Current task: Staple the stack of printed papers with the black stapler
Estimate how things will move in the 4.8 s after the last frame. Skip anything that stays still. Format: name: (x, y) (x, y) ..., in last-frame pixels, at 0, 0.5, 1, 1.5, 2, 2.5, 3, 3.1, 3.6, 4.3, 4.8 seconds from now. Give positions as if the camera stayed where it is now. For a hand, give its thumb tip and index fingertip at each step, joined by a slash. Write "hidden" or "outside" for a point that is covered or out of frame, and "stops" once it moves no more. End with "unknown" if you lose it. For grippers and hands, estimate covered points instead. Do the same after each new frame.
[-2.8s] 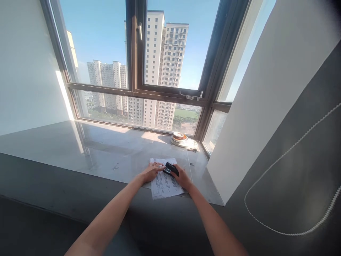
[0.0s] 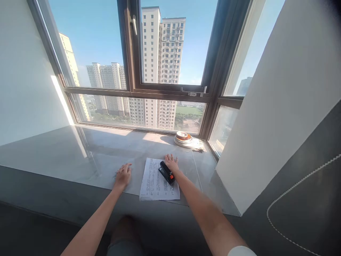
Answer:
black stapler: (166, 173) (166, 173) (166, 173) (180, 172) (179, 172) (180, 172) (179, 172) (179, 173) (180, 172) (180, 172) (188, 170)
stack of printed papers: (160, 180) (160, 180) (160, 180) (160, 180) (160, 180) (177, 195) (178, 196) (179, 197) (175, 195) stops
left hand: (129, 167)/(132, 164) (131, 168)/(134, 167) (131, 171)/(134, 167) (152, 172)/(154, 169) (163, 174)/(162, 168) (159, 174)/(161, 167) (158, 172)/(161, 167) stops
right hand: (164, 161)/(164, 156) (165, 162)/(166, 156) (190, 168)/(189, 171) (180, 180)/(178, 166) (180, 179)/(180, 167) (181, 179)/(180, 168) (180, 178)/(179, 168) (180, 178)/(179, 168) (181, 178)/(180, 168) (181, 179)/(180, 169) (188, 175)/(188, 168)

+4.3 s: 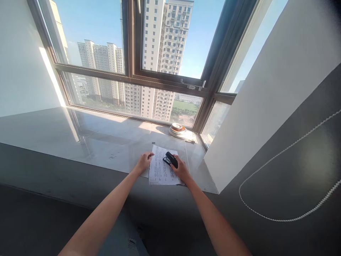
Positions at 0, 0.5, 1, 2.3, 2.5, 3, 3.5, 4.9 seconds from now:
black stapler: (171, 160) (180, 158) (188, 163) (189, 164) (189, 164) (190, 163) (190, 164) (194, 164)
right hand: (171, 164)/(172, 156) (178, 161)/(179, 155) (188, 165)/(188, 159) (186, 165)/(187, 159) (187, 165)/(187, 159) (187, 165)/(187, 159) (187, 165)/(186, 159) (186, 166)/(184, 162)

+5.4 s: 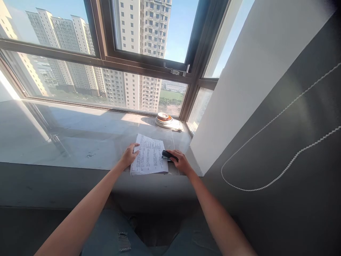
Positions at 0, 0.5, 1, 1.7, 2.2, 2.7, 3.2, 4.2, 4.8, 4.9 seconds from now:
black stapler: (169, 156) (168, 157) (175, 154) (155, 152) (158, 152) (155, 152) (154, 153) (157, 148) stops
right hand: (171, 157)/(166, 150) (171, 157)/(162, 152) (178, 157)/(174, 147) (156, 155)/(155, 145) (158, 155)/(157, 146) (159, 153)/(155, 148) (156, 156)/(155, 149) (156, 152)/(157, 147) (156, 148)/(153, 148) (162, 145)/(160, 145)

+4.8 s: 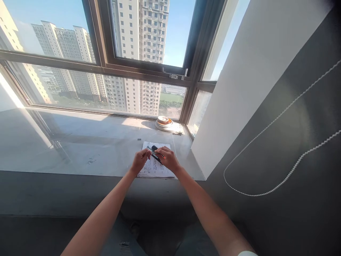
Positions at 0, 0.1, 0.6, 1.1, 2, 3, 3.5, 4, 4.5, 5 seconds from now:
black stapler: (157, 154) (158, 155) (158, 158) (158, 155) (158, 155) (157, 156) (158, 155) (159, 156) (173, 161) (177, 162)
small strip of staples: hidden hidden (173, 151) (179, 146) hidden (180, 147) stops
left hand: (150, 150)/(149, 158) (148, 149)/(148, 156) (146, 148)/(147, 156) (136, 144)/(138, 148) (139, 145)/(141, 145) (148, 153)/(150, 153) (146, 153)/(146, 149) (152, 159)/(153, 148) (136, 155)/(136, 151) (130, 154)/(130, 150)
right hand: (157, 153)/(154, 152) (162, 150)/(160, 149) (173, 149)/(171, 147) (181, 148)/(181, 145) (172, 149)/(171, 149) (162, 161)/(159, 152) (162, 161)/(160, 152) (160, 160)/(159, 156) (174, 166)/(175, 163) (176, 149)/(176, 145)

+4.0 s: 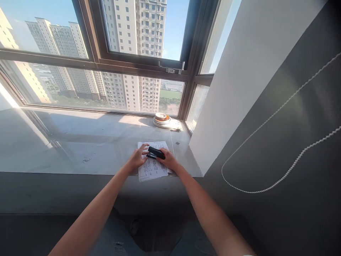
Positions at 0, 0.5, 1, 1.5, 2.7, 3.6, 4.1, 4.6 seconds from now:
black stapler: (156, 154) (170, 158) (175, 159) (175, 159) (175, 159) (155, 153) stops
left hand: (148, 156)/(150, 145) (132, 153)/(133, 149) (126, 152)/(127, 148) (96, 150)/(99, 145) (119, 154)/(127, 148) (135, 151)/(134, 147) (119, 145)/(121, 140) (136, 144)/(141, 144)
right hand: (156, 158)/(156, 153) (171, 163)/(172, 160) (173, 146)/(173, 141) (136, 143)/(138, 138) (155, 143)/(154, 141) (156, 154)/(154, 149) (158, 151)/(155, 147) (161, 150)/(155, 148)

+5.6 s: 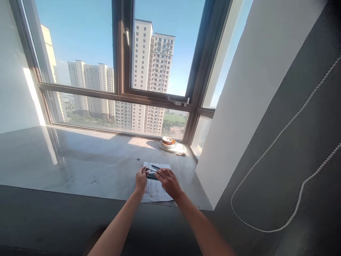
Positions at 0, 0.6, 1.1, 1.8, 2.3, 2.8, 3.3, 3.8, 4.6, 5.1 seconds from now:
black stapler: (156, 173) (167, 176) stops
left hand: (146, 167)/(148, 167) (140, 168)/(143, 166) (145, 171)/(147, 169) (161, 174)/(163, 169) (145, 163)/(147, 164) (136, 166)/(137, 167) (137, 162)/(141, 161) (146, 167)/(148, 165) (155, 175)/(157, 174) (153, 175)/(154, 171)
right hand: (160, 177)/(154, 173) (168, 180)/(168, 174) (165, 180)/(167, 175) (164, 173)/(164, 168) (180, 164)/(180, 167) (181, 162)/(182, 164) (183, 163)/(182, 164) (178, 162)/(177, 164) (166, 181)/(166, 179) (166, 181)/(167, 179)

